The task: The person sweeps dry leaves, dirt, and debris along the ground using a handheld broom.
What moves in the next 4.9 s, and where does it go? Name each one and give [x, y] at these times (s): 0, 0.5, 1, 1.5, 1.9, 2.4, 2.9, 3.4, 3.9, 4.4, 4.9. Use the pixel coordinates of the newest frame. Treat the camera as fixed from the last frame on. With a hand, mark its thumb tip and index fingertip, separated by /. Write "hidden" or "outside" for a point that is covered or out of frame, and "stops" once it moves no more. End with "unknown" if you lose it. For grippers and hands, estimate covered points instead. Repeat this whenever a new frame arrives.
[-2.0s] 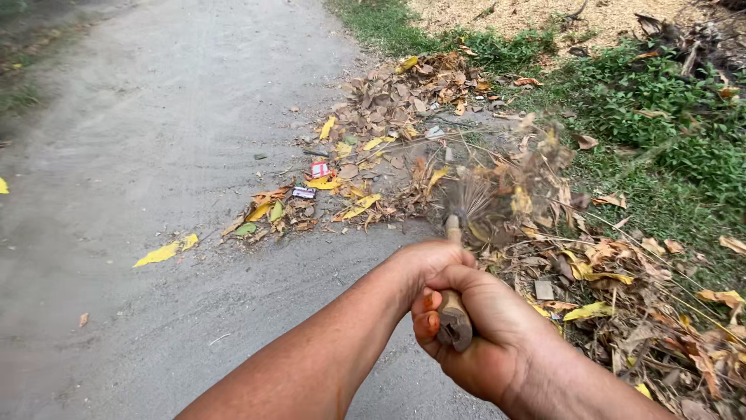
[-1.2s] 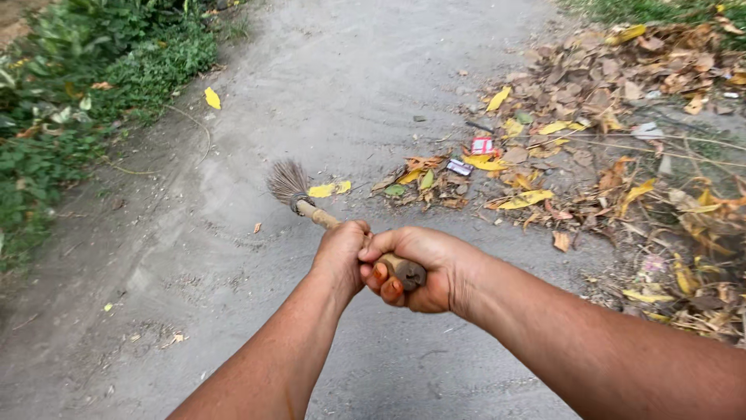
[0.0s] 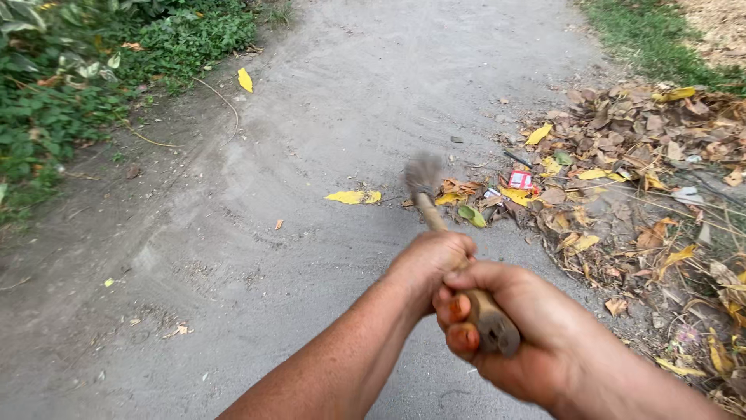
wooden-handled twig broom: [432, 218] [332, 186] [464, 229] [628, 229] [420, 168] [377, 179] [541, 174] [466, 185] [601, 220] [571, 194] [484, 205]
red and white wrapper: [520, 180] [520, 180] [520, 180] [520, 180] [520, 180] [520, 180] [520, 157] [620, 133] stops
torn spotted yellow leaf: [353, 197] [353, 197] [459, 186] [667, 252] stops
left hand: [470, 249]/[468, 258] [371, 195]/[368, 199] [498, 260]/[495, 266] [604, 250]/[598, 272] [446, 176]/[451, 185] [419, 193]/[420, 200] [565, 195]/[565, 204] [529, 222]/[477, 218] [636, 265]/[620, 269] [579, 222]/[579, 233] [507, 228]/[512, 233]
right hand: [452, 273]/[452, 281] [359, 198]/[361, 200] [490, 260]/[490, 264] [591, 244]/[573, 257] [447, 174]/[440, 182] [413, 185]/[410, 193] [545, 183]/[537, 187] [541, 225]/[537, 230] [633, 256]/[628, 267] [600, 237]/[598, 245] [531, 235]/[532, 239]

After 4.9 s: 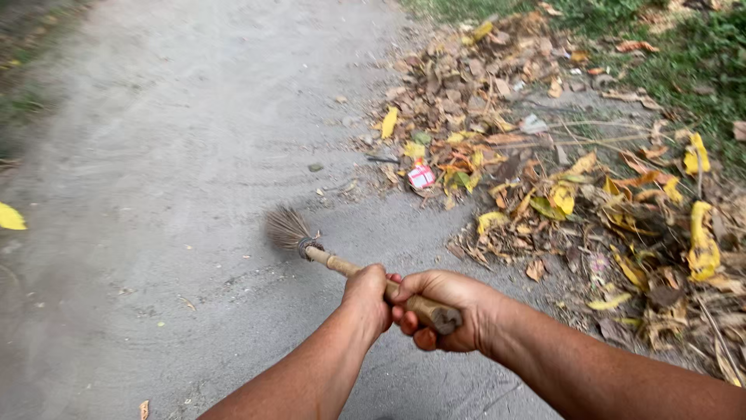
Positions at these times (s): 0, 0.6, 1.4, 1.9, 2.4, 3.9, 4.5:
wooden-handled twig broom: [343, 267] [429, 211] [355, 247] [524, 203] [400, 204] [340, 203] [410, 209]
pointed yellow leaf: [389, 121] [389, 121] [389, 121] [389, 121] [389, 121] [389, 121] [371, 151]
left hand: [383, 272]/[390, 275] [456, 240]/[457, 250] [399, 264]/[406, 263] [521, 225]/[517, 237] [429, 215]/[433, 227] [380, 204]/[392, 225] [454, 232]/[454, 236]
right hand: [397, 298]/[400, 301] [424, 269]/[418, 280] [405, 277]/[406, 282] [494, 245]/[488, 252] [420, 246]/[424, 253] [374, 226]/[382, 232] [441, 224]/[442, 231]

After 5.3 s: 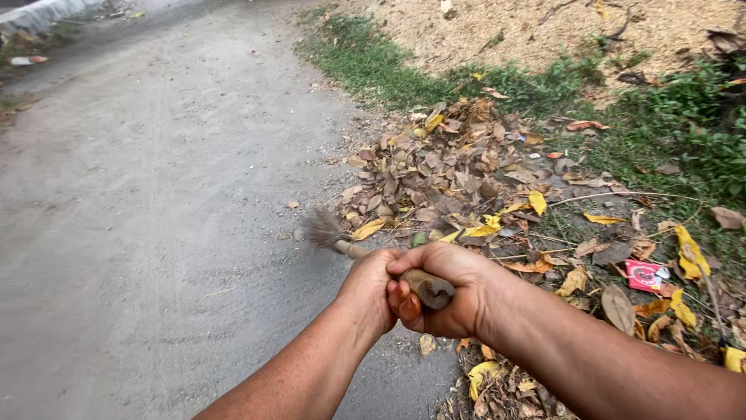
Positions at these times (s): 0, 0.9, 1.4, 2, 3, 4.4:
wooden-handled twig broom: [356, 252] [441, 198] [333, 210] [337, 230] [322, 211] [330, 210]
pile of dry leaves: [431, 175] [424, 162] [393, 153] stops
left hand: [396, 252]/[404, 262] [452, 216]/[443, 229] [367, 216]/[379, 231] [388, 234]/[392, 237] [360, 222]/[368, 225] [374, 219]/[375, 224]
right hand: [390, 267]/[390, 277] [420, 213]/[417, 222] [348, 211]/[353, 226] [381, 223]/[379, 231] [349, 224]/[356, 224] [364, 221]/[368, 222]

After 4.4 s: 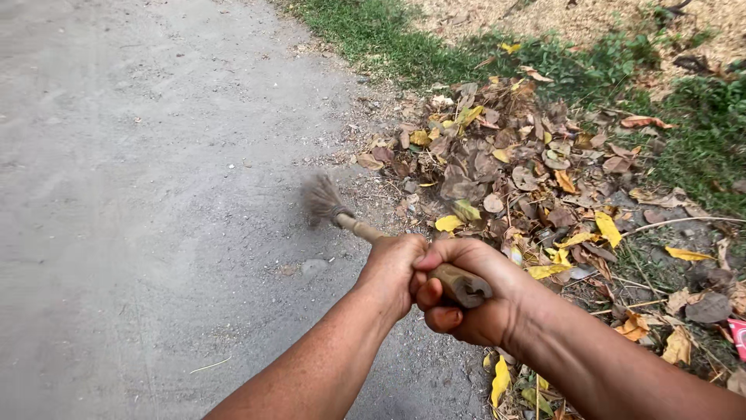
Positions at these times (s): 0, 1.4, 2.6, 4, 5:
wooden-handled twig broom: [368, 232] [419, 217] [500, 151] [536, 189] [579, 221]
pile of dry leaves: [495, 169] [495, 169] [529, 133] [530, 158] [559, 155]
left hand: [421, 244]/[418, 246] [462, 222]/[463, 225] [521, 183]/[515, 196] [564, 228]/[560, 238] [619, 251]/[621, 258]
right hand: [423, 264]/[428, 266] [476, 243]/[478, 245] [486, 203]/[483, 205] [524, 251]/[529, 261] [645, 274]/[647, 277]

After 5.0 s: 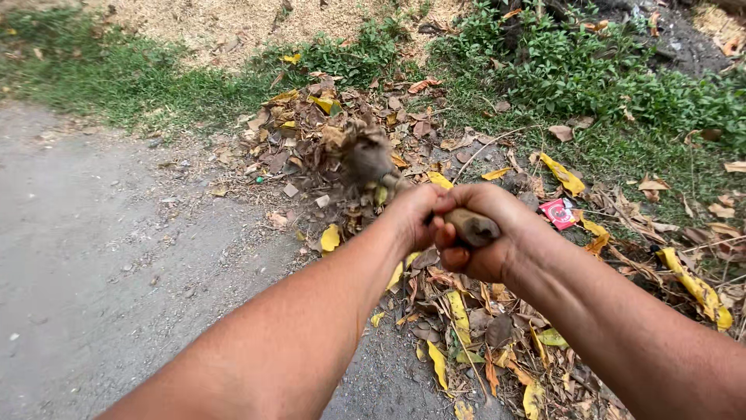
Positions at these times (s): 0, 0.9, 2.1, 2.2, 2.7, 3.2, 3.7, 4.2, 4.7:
wooden-handled twig broom: [399, 186] [319, 259] [328, 193] [305, 218] [329, 247] [412, 172] [353, 265] [342, 266] [376, 239]
pile of dry leaves: [344, 140] [357, 143] [357, 143] [357, 143] [357, 143] [372, 130] [379, 146] stops
left hand: [443, 197]/[447, 202] [378, 262]/[375, 263] [376, 199]/[357, 194] [361, 225]/[368, 224] [391, 236]/[392, 235] [448, 186]/[443, 195] [408, 271]/[404, 268] [372, 275]/[375, 281] [441, 248]/[445, 248]
right hand: [441, 207]/[444, 208] [387, 273]/[396, 281] [365, 218]/[372, 221] [359, 235]/[364, 243] [405, 235]/[404, 243] [455, 215]/[450, 218] [420, 285]/[431, 296] [378, 312]/[388, 319] [441, 256]/[443, 263]

